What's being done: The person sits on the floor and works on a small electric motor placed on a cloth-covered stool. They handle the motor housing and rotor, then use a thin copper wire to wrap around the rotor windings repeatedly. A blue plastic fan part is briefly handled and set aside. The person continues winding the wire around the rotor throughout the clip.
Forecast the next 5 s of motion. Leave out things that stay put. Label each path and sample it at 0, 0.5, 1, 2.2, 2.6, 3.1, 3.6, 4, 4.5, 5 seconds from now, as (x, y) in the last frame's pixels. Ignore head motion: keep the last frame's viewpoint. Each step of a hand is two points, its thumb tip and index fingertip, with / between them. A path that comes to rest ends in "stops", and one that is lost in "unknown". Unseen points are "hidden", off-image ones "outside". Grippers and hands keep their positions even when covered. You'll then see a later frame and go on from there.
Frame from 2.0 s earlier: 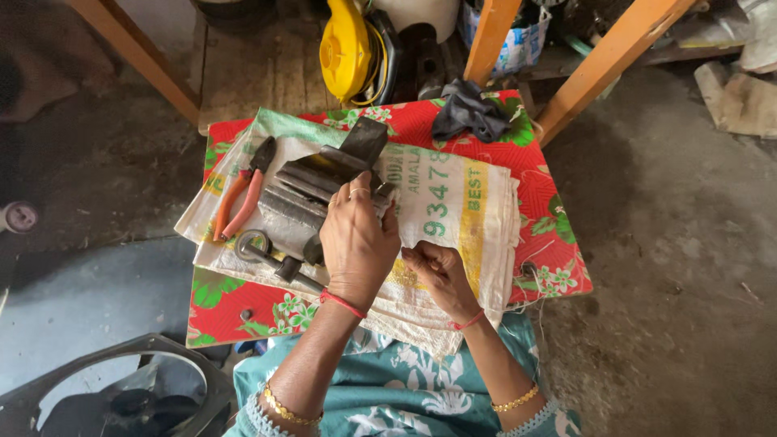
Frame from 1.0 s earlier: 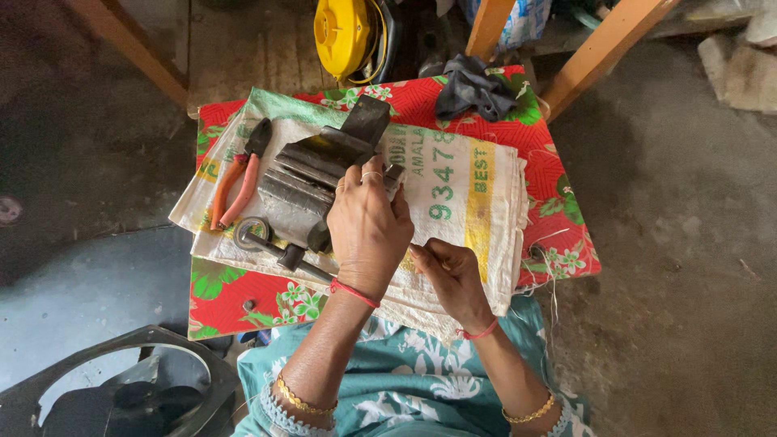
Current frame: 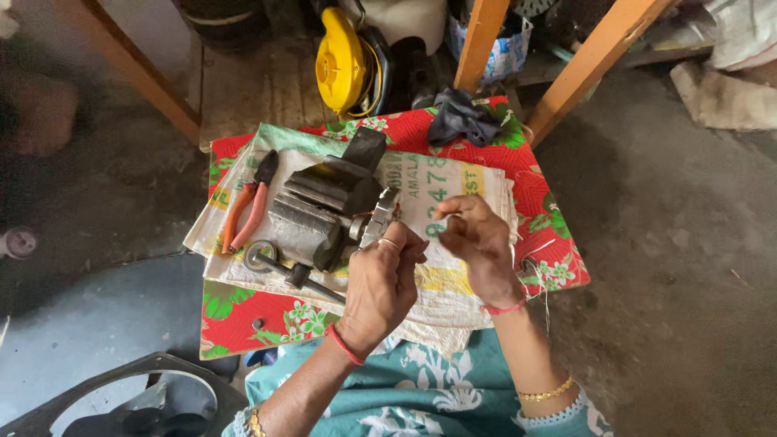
thin winding wire: (429, 225) (410, 218) (390, 212) (377, 241) (379, 242) (378, 240) (389, 229) (401, 191) (384, 181) (383, 168)
left hand: (416, 250)/(415, 251) (401, 198)/(398, 200) (394, 167)/(387, 173) (381, 172)/(376, 179) (380, 171)/(373, 178) (380, 171)/(372, 179) (393, 162)/(387, 170) (391, 157)/(385, 163) (369, 140)/(366, 152) (339, 135)/(342, 146)
right hand: (442, 233)/(441, 216) (399, 231)/(401, 224) (391, 232)/(390, 233) (391, 259)/(380, 250) (392, 255)/(379, 249) (391, 255)/(377, 249) (399, 249)/(392, 243) (402, 213)/(402, 200) (389, 201)/(389, 200) (391, 196)/(392, 200)

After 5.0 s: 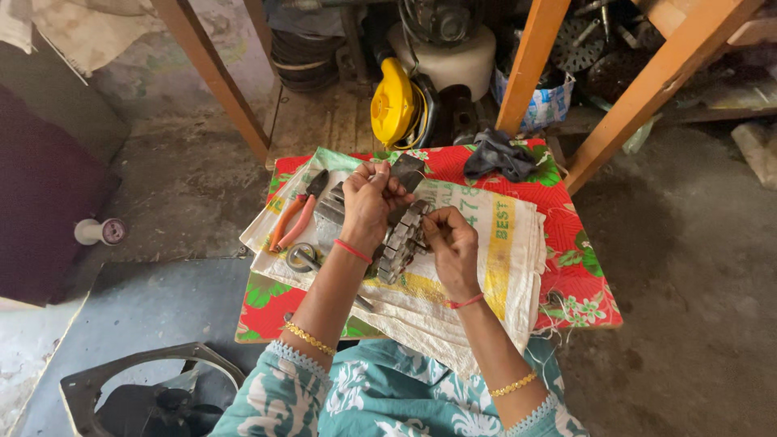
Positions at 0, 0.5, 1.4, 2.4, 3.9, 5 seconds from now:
round slotted metal motor rotor with copper windings: (403, 242) (403, 242) (403, 242) (403, 242) (418, 218) (421, 217)
thin winding wire: (420, 194) (423, 190) (437, 200) (442, 214) (440, 248) (444, 248)
left hand: (384, 162)/(385, 172) (384, 166)/(386, 176) (401, 184)/(399, 191) (417, 196)/(413, 196) (432, 219)/(415, 192) (429, 225)/(412, 184)
right hand: (424, 221)/(425, 225) (425, 223)/(426, 224) (486, 206)/(461, 219) (482, 208)/(466, 231) (435, 246)/(436, 267) (444, 249)/(444, 255)

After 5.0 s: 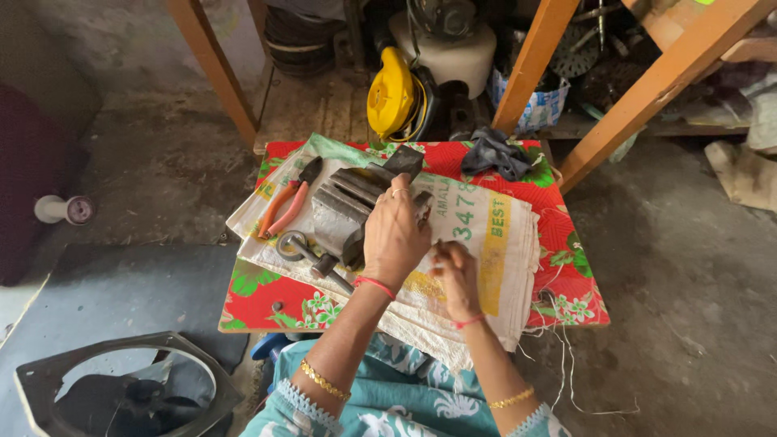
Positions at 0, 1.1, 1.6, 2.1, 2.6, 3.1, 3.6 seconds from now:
round slotted metal motor rotor with copper windings: (420, 210) (413, 221) (415, 220) (417, 222) (414, 226) stops
thin winding wire: (435, 244) (433, 221) hidden hidden hidden hidden hidden
left hand: (424, 219)/(410, 177) (416, 235)/(413, 187) (417, 233)/(413, 198) (420, 239)/(415, 202) (415, 244)/(410, 209) (413, 242)/(403, 212) (418, 250)/(395, 204)
right hand: (435, 245)/(434, 251) (429, 232)/(429, 218) (455, 207)/(434, 198) (457, 193)/(427, 200) (448, 193)/(420, 202) (444, 191)/(416, 200) (460, 198)/(439, 191)

